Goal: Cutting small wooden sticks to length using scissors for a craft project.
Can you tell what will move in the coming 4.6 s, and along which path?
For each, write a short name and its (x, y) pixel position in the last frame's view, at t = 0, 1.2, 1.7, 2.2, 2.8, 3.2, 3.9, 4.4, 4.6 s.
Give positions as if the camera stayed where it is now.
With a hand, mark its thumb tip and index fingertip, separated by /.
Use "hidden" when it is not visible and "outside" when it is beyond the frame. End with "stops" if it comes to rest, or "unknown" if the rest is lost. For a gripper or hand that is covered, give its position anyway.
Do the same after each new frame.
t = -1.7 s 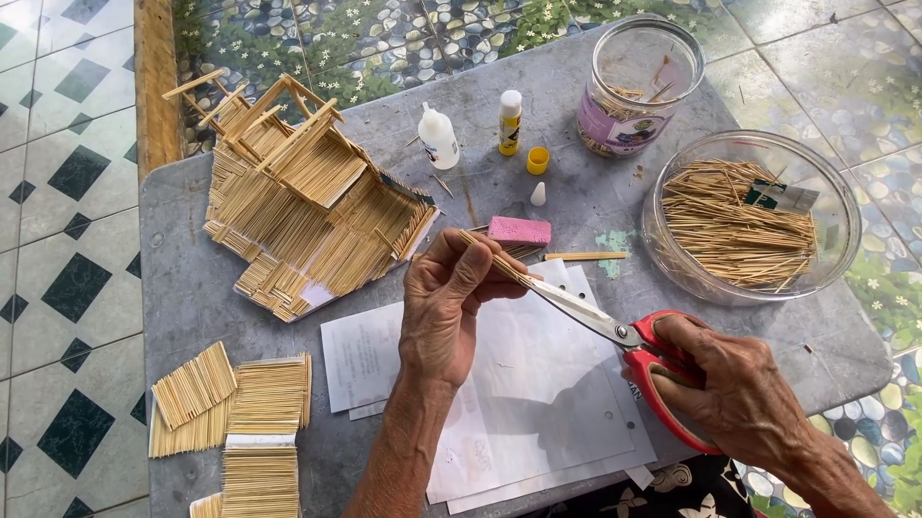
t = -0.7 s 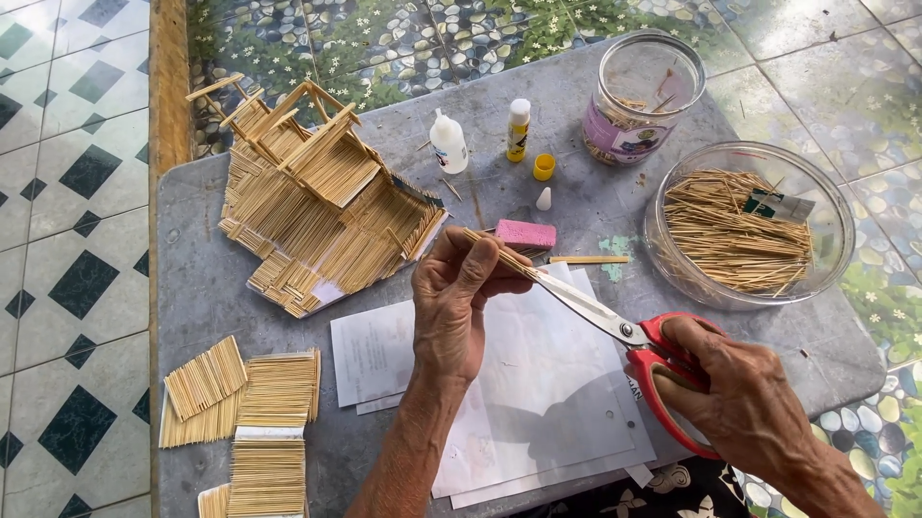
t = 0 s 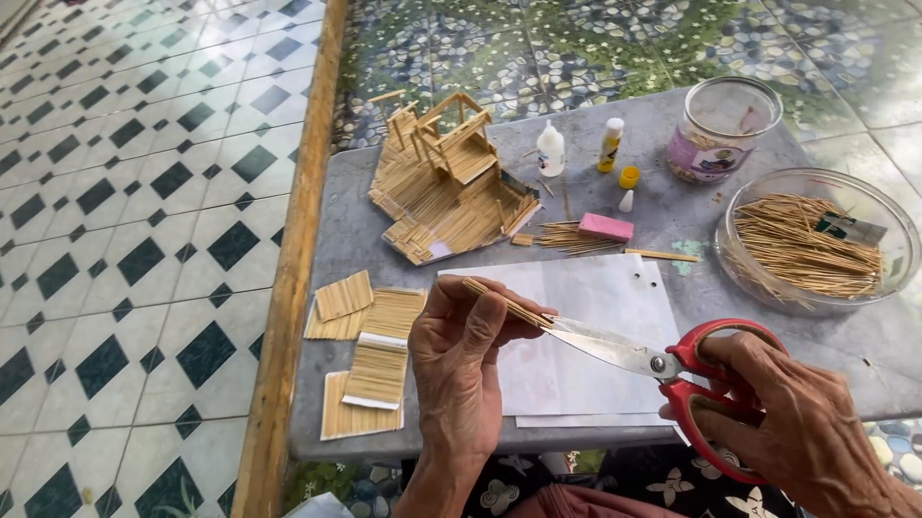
red-handled scissors: (663, 366) (654, 427) (640, 418) (637, 424) (638, 413) (639, 415) (633, 433) (627, 434) (625, 435)
small bundle of thin wooden sticks: (507, 304) (479, 491) (490, 492) (508, 456) (535, 453) (538, 430) (547, 479) stops
left hand: (497, 298)/(503, 301) (461, 499)/(446, 478) (452, 506)/(465, 469) (459, 463)/(465, 432) (499, 461)/(502, 444) (501, 431)/(503, 423) outside/(635, 450) outside/(640, 471) outside/(645, 482)
right hand: (691, 412)/(705, 361) (678, 466)/(699, 431) (662, 453)/(681, 415) (650, 446)/(675, 416) (638, 430)/(680, 400) (633, 437)/(672, 400) (658, 453)/(673, 432) (660, 460)/(689, 455) (662, 463)/(692, 463)

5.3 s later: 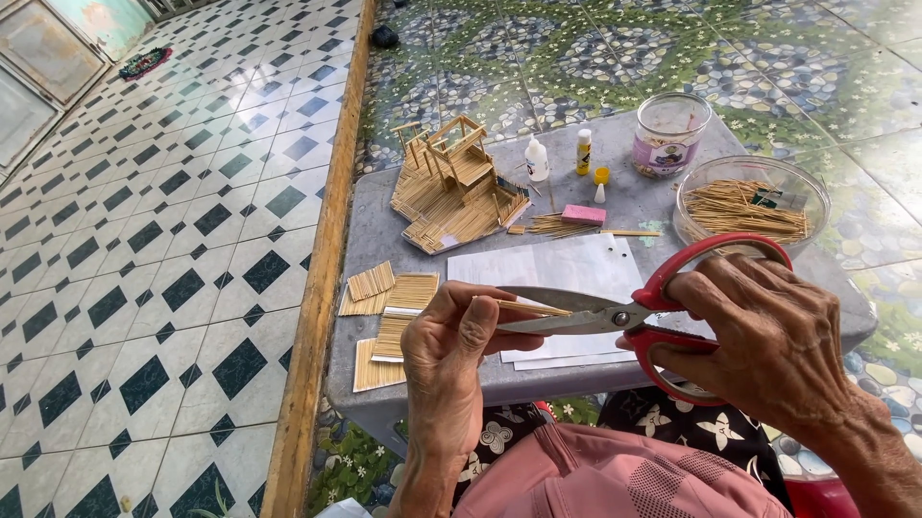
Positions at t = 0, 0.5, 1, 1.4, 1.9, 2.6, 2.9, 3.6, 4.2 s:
red-handled scissors: (627, 318) (636, 320) (629, 318) (626, 321) (621, 321) (609, 330) (606, 336) (627, 314) (625, 319)
small bundle of thin wooden sticks: (523, 307) (482, 304) (455, 299) (453, 298) (450, 299) (445, 298) (436, 299) (455, 295) (461, 298)
left hand: (492, 303)/(510, 301) (443, 295)/(467, 294) (426, 292)/(451, 296) (422, 294)/(442, 297) (420, 292)/(437, 295) (434, 296)/(437, 292) (419, 297)/(427, 294) (437, 302)/(446, 284) (463, 308)/(468, 283)
right hand: (625, 329)/(659, 294) (648, 344)/(661, 299) (646, 333)/(659, 309) (645, 336)/(652, 311) (637, 336)/(649, 315) (621, 357)/(647, 333) (622, 375)/(639, 343) (640, 356)/(658, 319) (641, 361)/(656, 315)

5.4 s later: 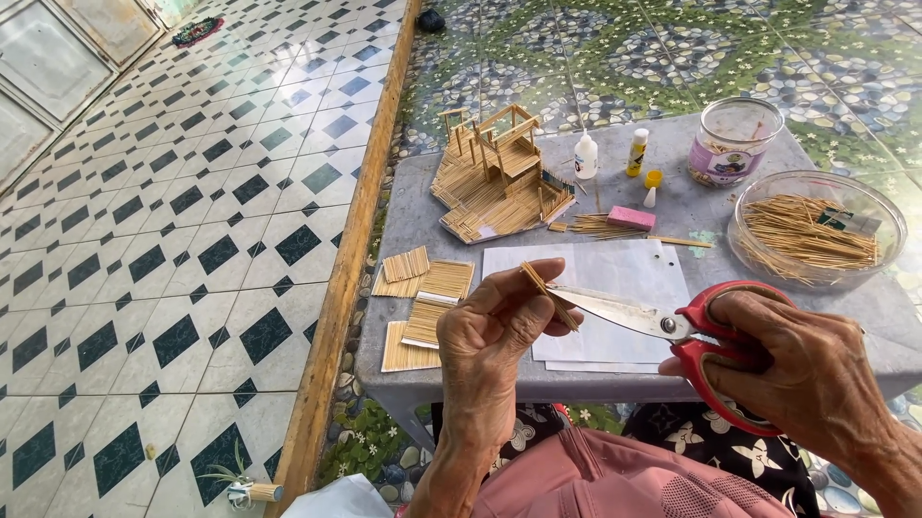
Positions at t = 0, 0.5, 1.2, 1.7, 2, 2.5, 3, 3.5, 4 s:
red-handled scissors: (673, 327) (652, 328) (650, 335) (634, 305) (632, 309) (640, 300) stops
small bundle of thin wooden sticks: (549, 295) (545, 293) (541, 293) (561, 299) (602, 321) (646, 338) (659, 342) (659, 344) (664, 355)
left hand: (551, 301)/(556, 266) (544, 295)/(557, 262) (546, 298)/(545, 275) (569, 303)/(563, 289) (607, 319)/(602, 311) (651, 349)/(646, 339) (662, 352)/(657, 348) (660, 352)/(661, 344) (671, 374)/(670, 360)
right hand: (689, 363)/(717, 330) (652, 375)/(686, 345) (648, 385)/(680, 352) (649, 332)/(648, 303) (647, 327)/(641, 302) (665, 345)/(663, 327) (674, 342)/(667, 337) (680, 340)/(677, 335) (720, 344)/(702, 342)

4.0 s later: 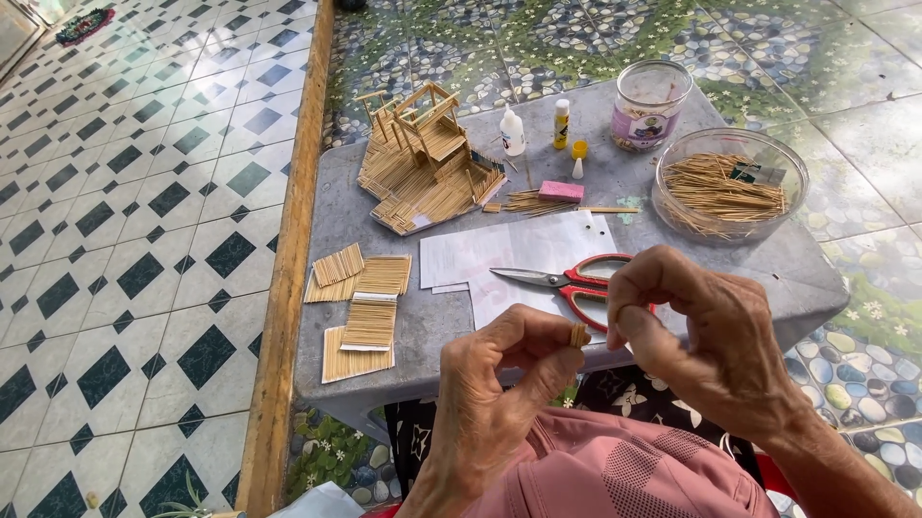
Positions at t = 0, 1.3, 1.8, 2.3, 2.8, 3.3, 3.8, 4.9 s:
small bundle of thin wooden sticks: (578, 337) (580, 328) (584, 343) (537, 330) (529, 325) (535, 321) (557, 302) (544, 322)
left hand: (586, 356)/(585, 341) (585, 345)/(578, 338) (593, 362)/(585, 351) (535, 325)/(535, 321) (528, 328)/(531, 319) (535, 326)/(540, 310) (482, 304)/(534, 284) (564, 336)/(550, 324)
right hand: (632, 317)/(615, 318) (609, 315)/(600, 315) (619, 293)/(619, 294) (584, 316)/(609, 311) (566, 349)/(560, 331) (579, 333)/(579, 324) (609, 300)/(600, 284) (591, 323)/(577, 314)

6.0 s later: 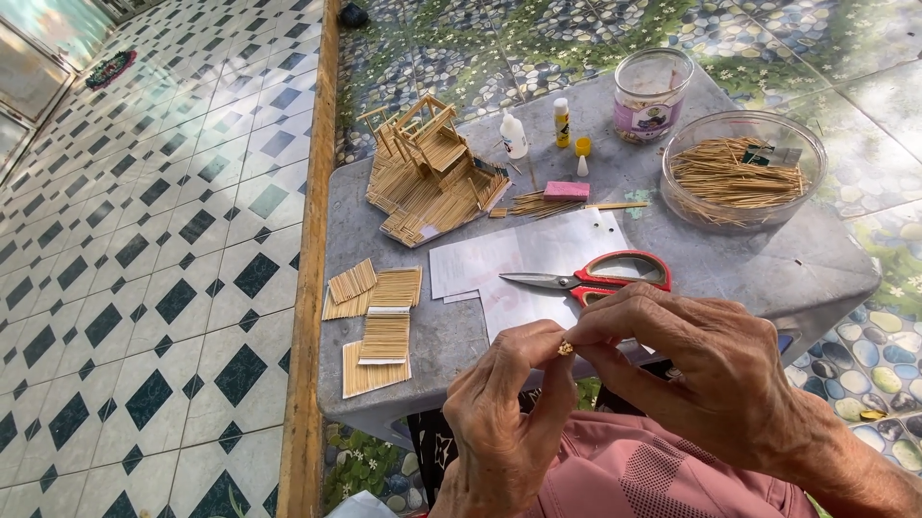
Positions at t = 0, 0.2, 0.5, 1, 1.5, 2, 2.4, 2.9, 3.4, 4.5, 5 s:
red-handled scissors: (569, 282) (569, 282) (569, 282) (569, 282) (570, 282) (606, 237) (614, 279) (599, 292) (593, 293) (582, 295) (573, 299)
small bundle of thin wooden sticks: (565, 348) (565, 349) (569, 350) (573, 341) (484, 315) (389, 316) (357, 322) (367, 321) (373, 317) (374, 313) (379, 311)
left hand: (568, 348)/(564, 338) (571, 350)/(568, 339) (570, 352)/(572, 343) (572, 350)/(572, 340) (492, 320)/(482, 307) (378, 319)/(382, 307) (339, 331)/(349, 313) (346, 332)/(356, 319) (353, 328)/(360, 314) (356, 323)/(362, 316) (367, 318)/(368, 319)
right hand: (590, 340)/(582, 340) (592, 346)/(579, 340) (595, 352)/(581, 339) (596, 345)/(579, 331) (602, 307)/(594, 274) (646, 278)/(637, 225) (650, 322)/(640, 250) (640, 329)/(635, 259) (638, 328)/(630, 258) (625, 330)/(614, 260) (610, 328)/(609, 267)

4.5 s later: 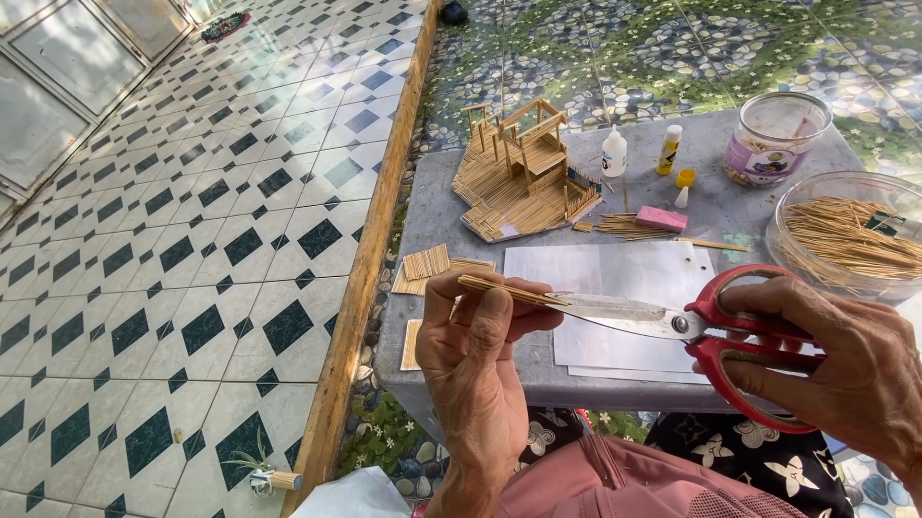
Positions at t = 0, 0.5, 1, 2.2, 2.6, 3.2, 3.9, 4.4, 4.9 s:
red-handled scissors: (686, 325) (676, 327) (671, 326) (674, 333) (674, 335) (660, 341) (668, 331) (671, 333) (662, 345)
small bundle of thin wooden sticks: (511, 291) (512, 290) (514, 288) (513, 287) (508, 290) (503, 287) (474, 288) stops
left hand: (497, 296)/(495, 291) (503, 295)/(497, 296) (501, 294)/(502, 287) (497, 291)/(504, 282) (488, 292)/(497, 292) (483, 289)/(500, 282) (448, 290)/(470, 283) stops
right hand: (728, 371)/(732, 297) (713, 365)/(726, 303) (702, 369)/(710, 301) (707, 376)/(722, 315) (702, 376)/(726, 319) (686, 388)/(690, 340) (707, 376)/(717, 312) (713, 379)/(718, 315) (690, 389)/(695, 345)

